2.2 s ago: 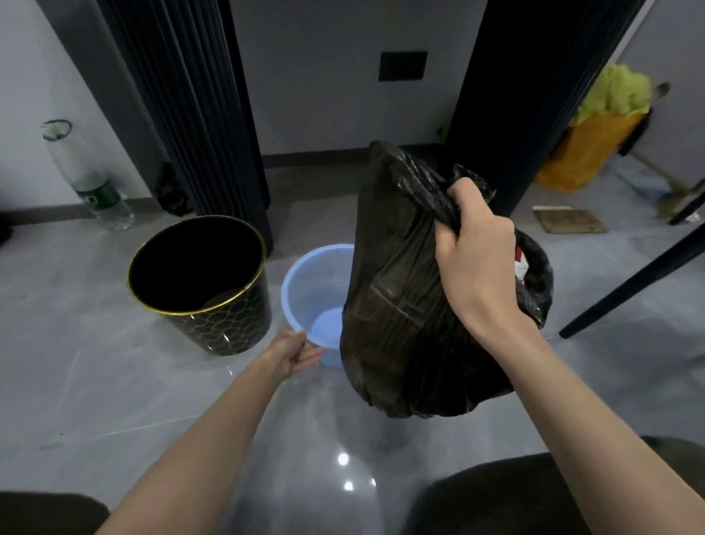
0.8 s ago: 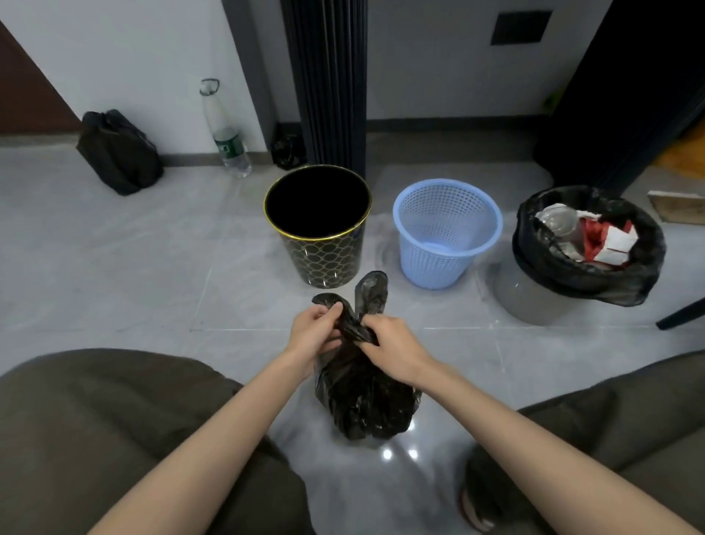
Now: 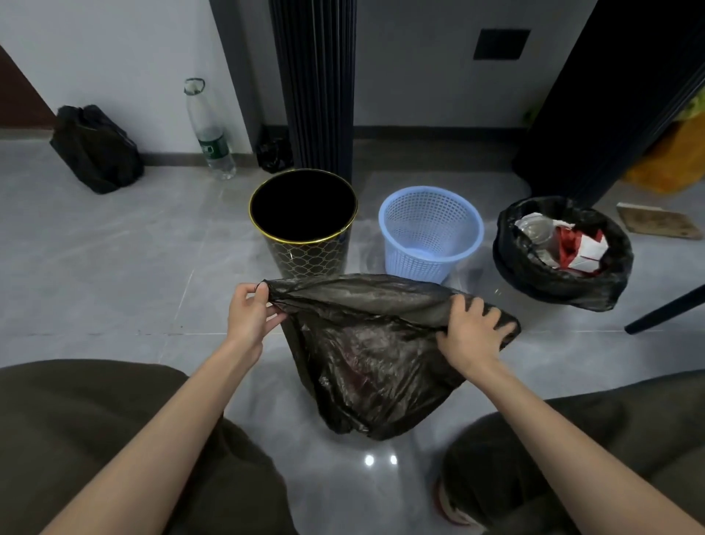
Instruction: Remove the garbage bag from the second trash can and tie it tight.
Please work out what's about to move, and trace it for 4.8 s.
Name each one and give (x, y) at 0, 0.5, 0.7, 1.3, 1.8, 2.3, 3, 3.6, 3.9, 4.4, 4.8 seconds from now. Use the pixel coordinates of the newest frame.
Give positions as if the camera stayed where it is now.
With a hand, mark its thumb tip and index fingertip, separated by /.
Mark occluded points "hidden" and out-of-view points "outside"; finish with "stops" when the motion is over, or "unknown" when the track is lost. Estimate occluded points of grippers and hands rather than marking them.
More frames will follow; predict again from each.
black garbage bag: (374, 353) (371, 370) (370, 386) (375, 391) (354, 407) (425, 351) (421, 382) (410, 379) (406, 372) (406, 368) (401, 374)
left hand: (265, 284)/(267, 290) (285, 280)/(288, 289) (292, 279)/(296, 288) (311, 281)/(311, 289) (265, 289)/(267, 288) (287, 290)/(276, 285) (353, 347)/(351, 359) (347, 331)/(337, 356) (343, 309)/(347, 314) (346, 340)/(323, 354) (339, 299)/(347, 295)
right hand: (443, 334)/(461, 304) (347, 346)/(381, 266) (337, 370)/(359, 305) (320, 346)/(341, 349) (313, 360)/(321, 363) (363, 339)/(366, 346) (363, 352)/(371, 351) (385, 346)/(379, 347) (390, 343)/(379, 345) (397, 332)/(388, 335) (388, 336)/(379, 341)

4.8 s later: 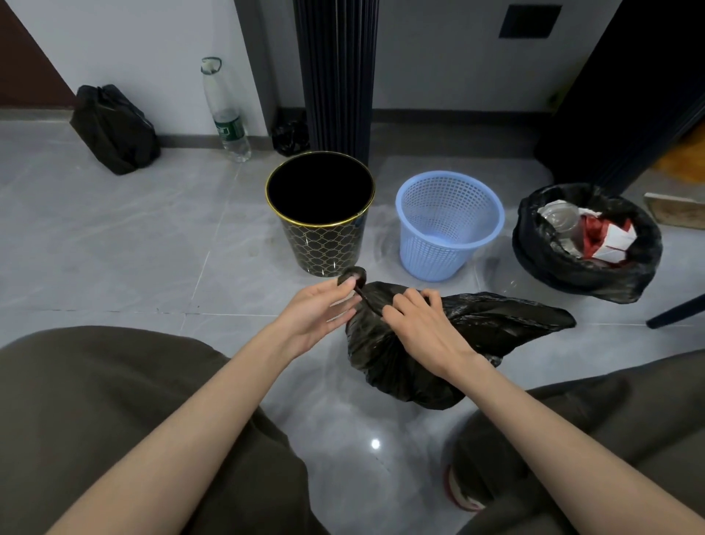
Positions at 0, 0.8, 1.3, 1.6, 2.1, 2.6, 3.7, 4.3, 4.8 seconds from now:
black garbage bag: (419, 357) (433, 357) (419, 358) (426, 355) (420, 358) (395, 375) (368, 359) (354, 371) (350, 367)
left hand: (358, 281)/(366, 278) (363, 291)/(358, 304) (331, 274)/(329, 256) (294, 293)/(303, 256) (374, 327)/(371, 307) (362, 327)/(366, 341) (350, 348)/(345, 355) (336, 326)/(334, 330) (330, 319)/(326, 325)
right hand: (406, 320)/(396, 325) (422, 310)/(409, 315) (408, 321)/(396, 322) (416, 316)/(406, 319) (406, 321)/(397, 320) (382, 337)/(375, 323) (419, 313)/(399, 294) (397, 365)/(391, 334) (392, 365)/(388, 338)

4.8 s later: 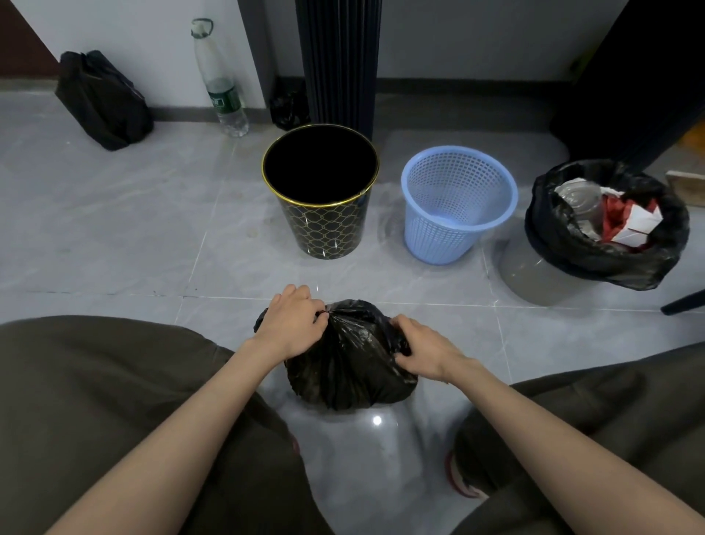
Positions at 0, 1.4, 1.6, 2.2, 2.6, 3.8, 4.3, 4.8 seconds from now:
black garbage bag: (350, 356) (355, 367) (363, 367) (363, 377) (379, 373) (350, 366) (346, 362) (389, 375)
left hand: (329, 307)/(326, 312) (377, 331)/(369, 317) (373, 318)/(367, 317) (386, 327)/(397, 328) (385, 306)/(393, 298) (367, 330)/(357, 318) (366, 336)/(356, 325) (360, 334)/(359, 323)
right hand: (395, 354)/(391, 326) (389, 312)/(385, 316) (401, 302)/(400, 312) (351, 352)/(366, 327) (381, 310)/(373, 307) (391, 315)/(383, 319) (378, 312)/(373, 327) (411, 303)/(406, 315)

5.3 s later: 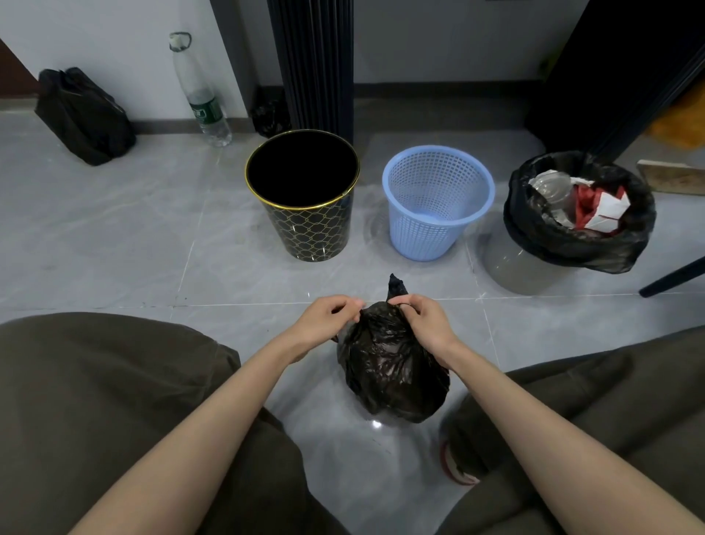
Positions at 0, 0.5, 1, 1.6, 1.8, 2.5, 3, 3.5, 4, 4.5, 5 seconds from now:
black garbage bag: (391, 362) (383, 369) (379, 371) (371, 380) (354, 378) (362, 381) (354, 376) (364, 378) (364, 378) (365, 379) (383, 375)
left hand: (361, 299)/(362, 323) (370, 308)/(372, 313) (367, 339)/(370, 313) (381, 329)/(383, 328) (375, 325)/(380, 326) (391, 332)/(380, 332) (376, 327)/(377, 322) (381, 330)/(381, 323) (375, 334)/(373, 329) (376, 332)/(377, 324) (351, 314)/(366, 308)
right hand: (402, 309)/(387, 304) (376, 321)/(381, 313) (390, 306)/(385, 308) (400, 302)/(398, 313) (397, 307)/(400, 312) (386, 310)/(377, 318) (386, 317)/(403, 340) (395, 300)/(391, 309) (400, 331)/(396, 327) (397, 295)/(393, 310) (402, 317)/(390, 315)

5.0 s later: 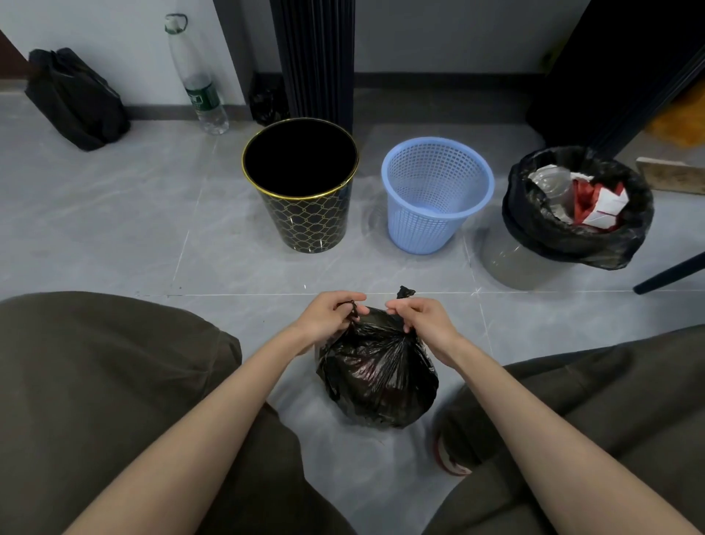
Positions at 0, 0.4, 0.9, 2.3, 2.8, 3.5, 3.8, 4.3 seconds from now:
left hand: (347, 306)/(363, 299) (371, 310)/(372, 309) (383, 300)/(388, 298) (383, 316)/(376, 318) (378, 320)/(384, 320) (389, 325)/(394, 327) (387, 330)/(385, 327) (330, 312)/(335, 331)
right hand: (398, 309)/(386, 307) (364, 338)/(364, 322) (365, 322)/(368, 336) (404, 284)/(395, 293) (389, 302)/(386, 312) (385, 318)/(381, 315) (379, 314)/(377, 318) (407, 311)/(400, 323)

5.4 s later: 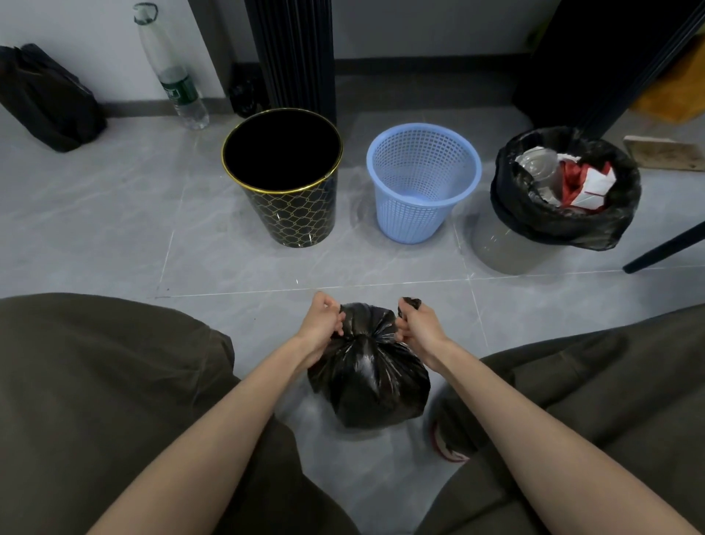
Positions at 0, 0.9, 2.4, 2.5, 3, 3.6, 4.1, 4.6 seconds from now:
black garbage bag: (369, 368) (375, 368) (367, 364) (366, 362) (374, 362) (375, 364) (382, 356) (377, 354)
left hand: (330, 313)/(336, 307) (356, 316)/(364, 325) (349, 308)/(364, 315) (345, 310)/(351, 300) (365, 326)/(358, 337) (374, 315)/(358, 312) (372, 320)/(374, 343) (371, 338)/(369, 358)
right hand: (401, 303)/(405, 313) (389, 286)/(383, 305) (363, 321)/(357, 331) (367, 316)/(365, 331) (373, 322)/(369, 328) (366, 336)/(383, 355) (382, 314)/(377, 318) (379, 332)/(380, 322)

